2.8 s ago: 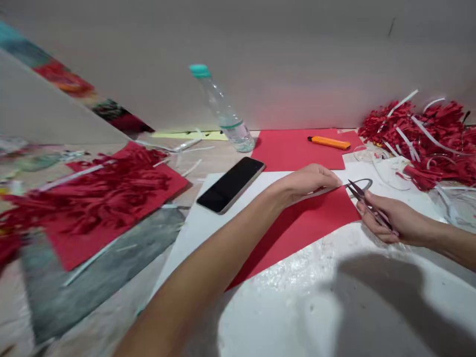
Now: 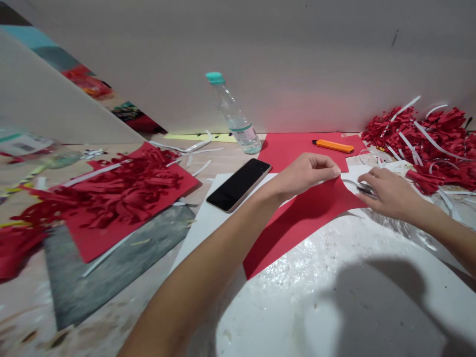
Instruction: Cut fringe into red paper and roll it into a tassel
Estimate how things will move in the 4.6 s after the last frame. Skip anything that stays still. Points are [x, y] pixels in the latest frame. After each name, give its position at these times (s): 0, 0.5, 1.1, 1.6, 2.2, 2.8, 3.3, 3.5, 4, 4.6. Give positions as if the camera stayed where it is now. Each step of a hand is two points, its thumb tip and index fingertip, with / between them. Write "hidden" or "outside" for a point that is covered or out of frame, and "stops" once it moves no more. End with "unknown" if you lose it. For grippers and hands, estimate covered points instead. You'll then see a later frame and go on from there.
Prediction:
red paper strip with white taped edge: [301, 218] [303, 215] [334, 180] [342, 170] [318, 222] [310, 197] [340, 186] [338, 188] [341, 188] [343, 197]
small thread snips: [368, 190] [374, 192] [383, 195] [383, 195] [383, 195] [373, 183] [376, 160] [369, 159] [351, 171] [349, 173]
left hand: [344, 174]/[338, 181] [331, 170]/[334, 169] [326, 171]/[314, 186] [293, 177]/[283, 185] [327, 185]/[328, 171] [325, 182]/[336, 184] [336, 168]/[340, 172] [336, 167]/[336, 171] [337, 168]/[338, 173] [338, 170]/[339, 178]
right hand: [357, 198]/[358, 188] [333, 178]/[334, 177] [363, 141]/[365, 147] [390, 126]/[393, 127] [341, 169]/[340, 173] [366, 190]/[373, 185] [361, 173]/[365, 163] [357, 172]/[348, 155] [350, 173]/[344, 180] [347, 173]/[347, 183]

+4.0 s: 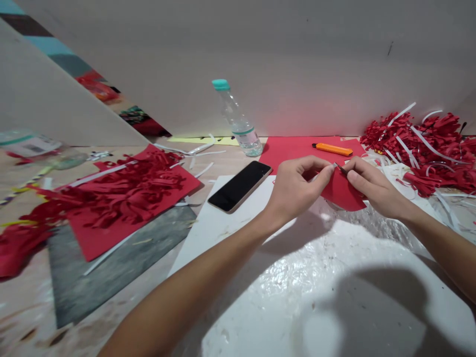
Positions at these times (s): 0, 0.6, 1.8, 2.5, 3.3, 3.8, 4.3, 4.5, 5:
red paper strip with white taped edge: [338, 188] [340, 196] [341, 200] [342, 201] [342, 206] [342, 207] [342, 207] [342, 207] [342, 211]
small thread snips: [347, 172] [345, 174] [344, 175] [346, 175] [347, 176] [347, 177] [347, 177] [353, 170] [370, 176]
left hand: [334, 169]/[335, 174] [335, 171]/[336, 178] [336, 173]/[338, 179] [337, 173]/[339, 176] [339, 176]/[341, 181] [340, 178]/[342, 185] [341, 178]/[345, 183] [340, 177]/[342, 182] [342, 184]/[344, 190]
right hand: [346, 173]/[341, 181] [344, 174]/[344, 184] [343, 176]/[349, 185] [346, 177]/[348, 186] [347, 177]/[348, 185] [346, 178]/[347, 187] [345, 177]/[349, 185] [354, 170]/[348, 173] [344, 182]/[349, 186]

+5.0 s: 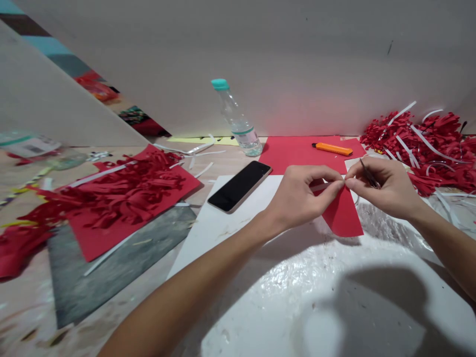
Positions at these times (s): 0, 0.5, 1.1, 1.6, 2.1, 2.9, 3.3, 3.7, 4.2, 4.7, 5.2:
red paper strip with white taped edge: [341, 210] [339, 213] [339, 210] [342, 199] [352, 193] [319, 216] [319, 209] [337, 195] [346, 181] [332, 215] [306, 226]
small thread snips: [370, 176] [371, 174] [379, 165] [370, 184] [380, 178] [369, 160] [377, 156] [407, 142] [413, 142] [386, 156] [369, 170]
left hand: [342, 183]/[344, 190] [344, 189]/[347, 196] [343, 183]/[344, 189] [345, 180]/[343, 186] [335, 193]/[333, 186] [311, 222]/[291, 215] [326, 189]/[306, 197] [332, 178]/[322, 192] [325, 179]/[314, 182] [308, 219]/[313, 203] [300, 212]/[303, 205]
right hand: [343, 182]/[349, 185] [343, 187]/[350, 192] [354, 162]/[368, 179] [345, 186]/[349, 191] [353, 184]/[356, 184] [356, 171]/[363, 171] [360, 165]/[366, 162] [382, 153]/[391, 150] [381, 154]/[395, 151] [365, 169]/[370, 165] [354, 172]/[359, 176]

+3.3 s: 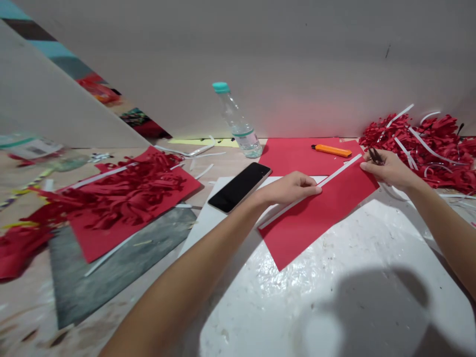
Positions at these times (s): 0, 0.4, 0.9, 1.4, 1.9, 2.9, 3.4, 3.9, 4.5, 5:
red paper strip with white taped edge: [318, 210] [336, 197] [345, 182] [331, 216] [305, 228] [301, 232] [303, 228] [302, 227] [304, 222] [286, 239]
small thread snips: [376, 158] [404, 145] [409, 145] [384, 158] [367, 172] [344, 188] [351, 182] [353, 189] [365, 172] [355, 203]
left hand: [325, 191]/[305, 198] [330, 180]/[321, 193] [324, 181]/[313, 184] [307, 220]/[312, 204] [300, 213]/[302, 207] [334, 186]/[336, 191] [322, 179]/[324, 184] [284, 155]/[284, 150] [332, 187]/[327, 183] [303, 195]/[301, 199]
right hand: [358, 167]/[364, 164] [379, 156]/[389, 153] [379, 157]/[392, 153] [363, 171]/[368, 167] [352, 174]/[357, 178] [351, 188]/[349, 188] [358, 185]/[355, 182] [348, 197]/[354, 188] [349, 179]/[347, 172] [347, 213]/[352, 212]

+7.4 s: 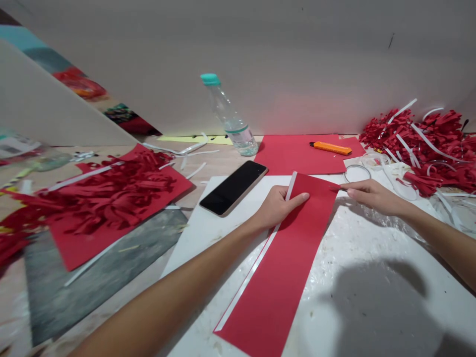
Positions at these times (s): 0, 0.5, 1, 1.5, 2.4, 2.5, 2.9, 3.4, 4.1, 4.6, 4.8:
red paper strip with white taped edge: [285, 258] [285, 258] [284, 260] [286, 263] [291, 264] [292, 266] [294, 267] [296, 270] stops
small thread snips: [347, 189] [344, 190] [343, 191] [344, 191] [343, 192] [342, 193] [340, 195] [339, 197] stops
left hand: [311, 195]/[306, 205] [311, 197]/[308, 205] [310, 197]/[308, 204] [311, 200]/[305, 210] [317, 204]/[311, 213] [319, 204]/[311, 215] [322, 207]/[314, 218] [325, 209]/[315, 222] [330, 214]/[319, 226] stops
right hand: [346, 192]/[334, 195] [345, 193]/[335, 202] [344, 192]/[341, 205] [346, 193]/[336, 200] [345, 194]/[340, 208] [345, 196]/[335, 204] [343, 197]/[330, 201] [340, 200]/[327, 203] [339, 200]/[332, 211] stops

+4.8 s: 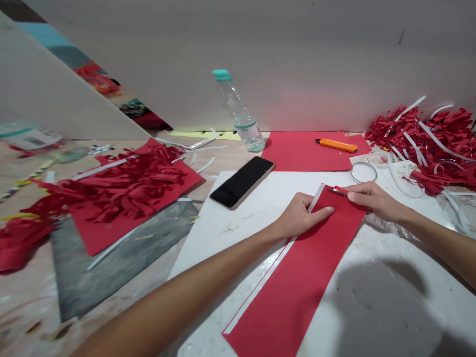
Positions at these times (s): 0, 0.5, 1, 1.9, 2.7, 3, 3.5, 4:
red paper strip with white taped edge: [303, 265] [304, 264] [303, 263] [296, 256] stops
small thread snips: [342, 192] [343, 192] [344, 193] [355, 186] [350, 191] stops
left hand: [336, 210]/[326, 222] [336, 209]/[328, 219] [335, 213]/[323, 223] [318, 196]/[310, 207] [319, 198]/[311, 209] [319, 199]/[311, 210] stops
right hand: [345, 197]/[339, 207] [345, 195]/[339, 206] [347, 194]/[342, 206] [356, 187]/[341, 190] [352, 192]/[338, 193] [352, 191]/[338, 194] [351, 192]/[340, 194] [351, 192]/[349, 204]

